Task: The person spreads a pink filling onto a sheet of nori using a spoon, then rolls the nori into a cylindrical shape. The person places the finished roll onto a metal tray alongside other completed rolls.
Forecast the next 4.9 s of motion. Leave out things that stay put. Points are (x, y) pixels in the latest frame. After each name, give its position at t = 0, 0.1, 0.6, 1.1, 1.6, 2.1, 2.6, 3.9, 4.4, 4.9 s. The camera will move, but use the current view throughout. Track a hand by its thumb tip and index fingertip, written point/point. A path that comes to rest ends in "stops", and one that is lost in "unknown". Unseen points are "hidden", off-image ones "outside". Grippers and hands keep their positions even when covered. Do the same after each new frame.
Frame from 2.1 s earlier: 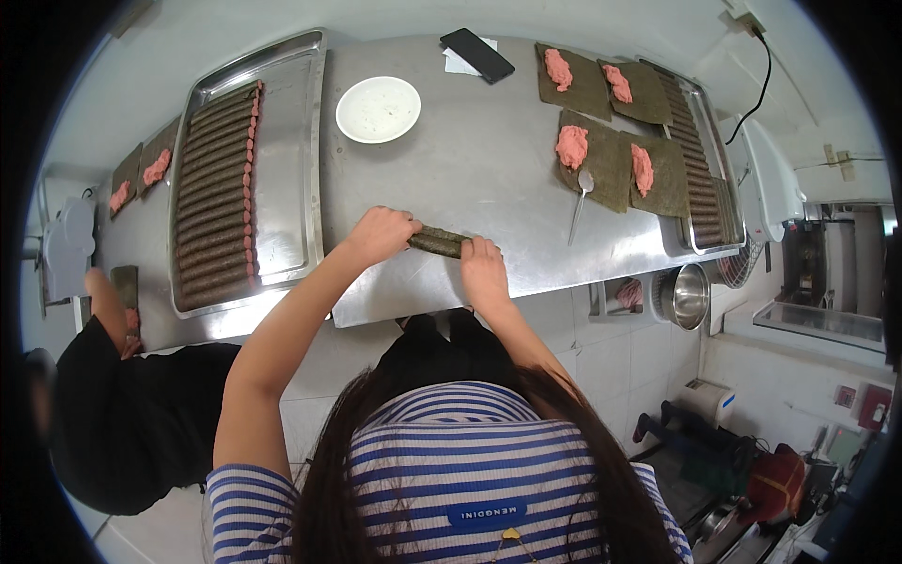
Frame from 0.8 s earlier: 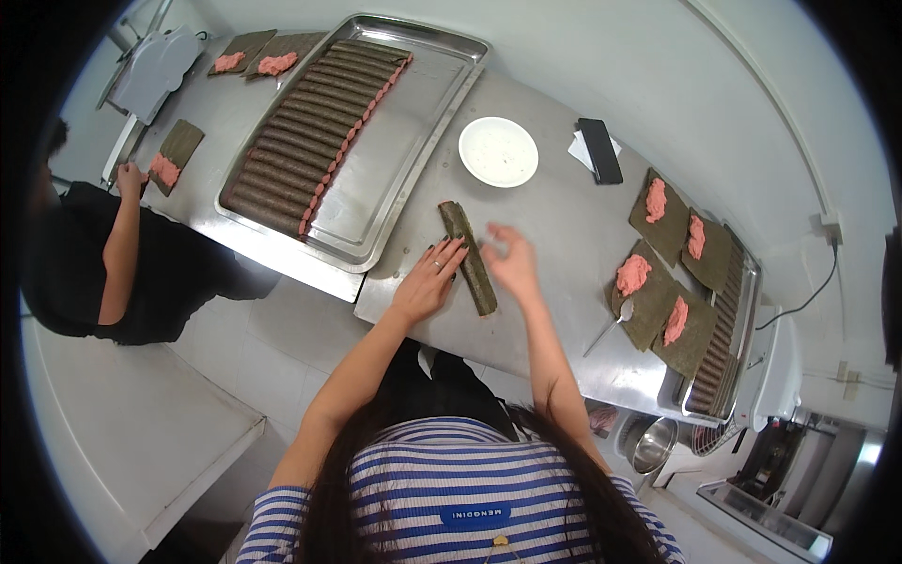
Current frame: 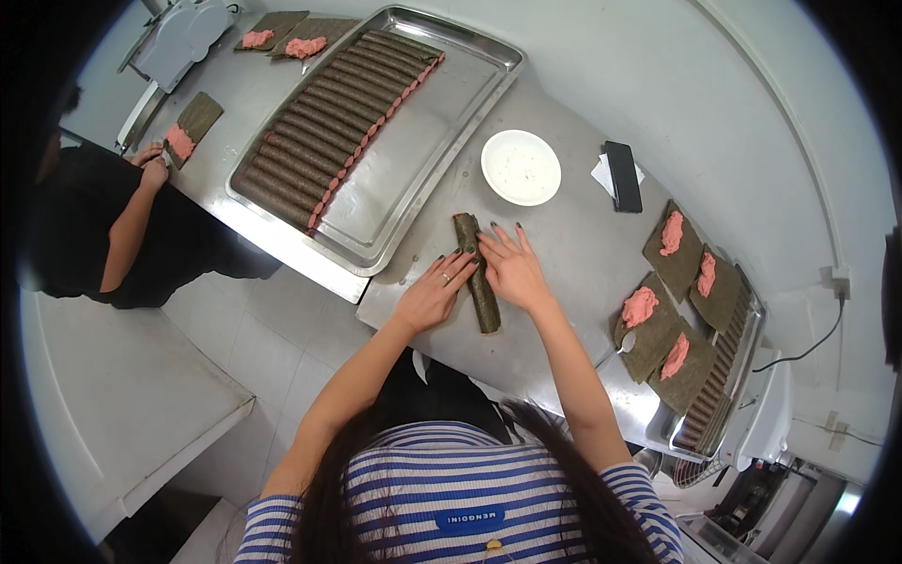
filled nori roll: (476, 272) (476, 274) (477, 273) (476, 272) (478, 272) (476, 273) (476, 272) (475, 301) stops
right hand: (487, 264)/(483, 244) (496, 262)/(494, 241) (506, 228)/(505, 209) (519, 223)/(523, 200) (501, 314)/(493, 288) (507, 355)/(497, 327) (502, 313)/(491, 286) (475, 315)/(476, 296) (499, 332)/(507, 317) (476, 311)/(483, 295)

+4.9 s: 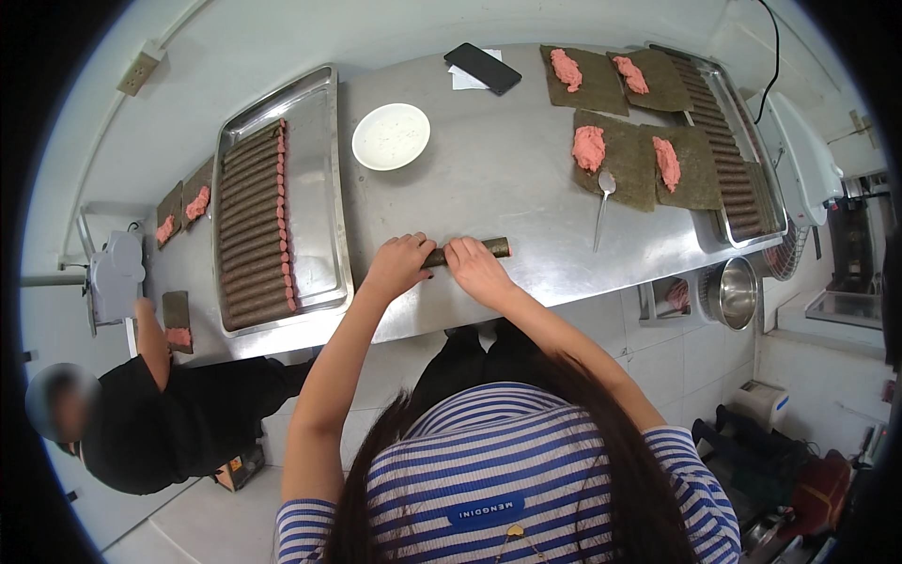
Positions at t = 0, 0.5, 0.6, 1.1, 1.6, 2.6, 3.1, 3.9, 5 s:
filled nori roll: (448, 255) (454, 254) (449, 255) (447, 255) (447, 256) (447, 258) (457, 254) (467, 250) (468, 254)
metal spoon: (602, 204) (602, 204) (602, 204) (598, 201) (542, 264) (539, 228) (445, 170) (384, 241) (361, 257)
left hand: (427, 271)/(429, 250) (424, 266)/(428, 250) (436, 266)/(439, 249) (481, 262)/(484, 243) (485, 263)/(487, 245) (491, 262)/(493, 245) (471, 266)/(466, 243) (461, 257)/(460, 245) (464, 262)/(462, 249)
right hand: (457, 266)/(452, 250) (505, 257)/(499, 238) (526, 249)/(526, 226) (606, 224)/(609, 220) (558, 270)/(558, 274) (553, 226)/(552, 221) (469, 157)/(469, 159) (382, 219)/(387, 218) (371, 234)/(375, 231)

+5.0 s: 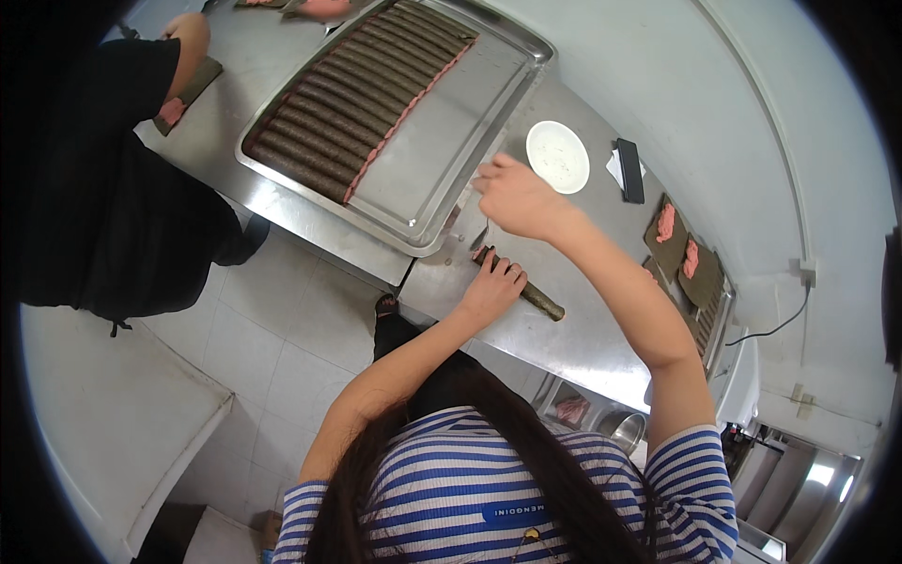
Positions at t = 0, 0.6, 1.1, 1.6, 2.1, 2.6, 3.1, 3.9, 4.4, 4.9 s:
filled nori roll: (520, 283) (521, 280) (521, 280) (509, 273) (500, 270) (509, 272) (504, 271) (487, 314) (494, 329) (491, 340)
metal spoon: (486, 226) (482, 242) (499, 211) (560, 206) stops
left hand: (512, 286)/(518, 275) (514, 281)/(517, 269) (512, 281)/(518, 271) (465, 276)/(486, 253) (466, 258)/(482, 248) (468, 252)/(480, 243) (481, 265)/(492, 252) (465, 322)/(469, 305) (463, 341)/(464, 321) (462, 350)/(438, 347)
right hand: (499, 211)/(504, 213) (490, 229)/(497, 229) (510, 196)/(514, 197) (569, 226)/(562, 214) (507, 265)/(514, 249) (532, 306)/(540, 297) (513, 292)/(520, 275) (510, 324)/(507, 315) (489, 339)/(488, 330) (490, 353)/(486, 348)

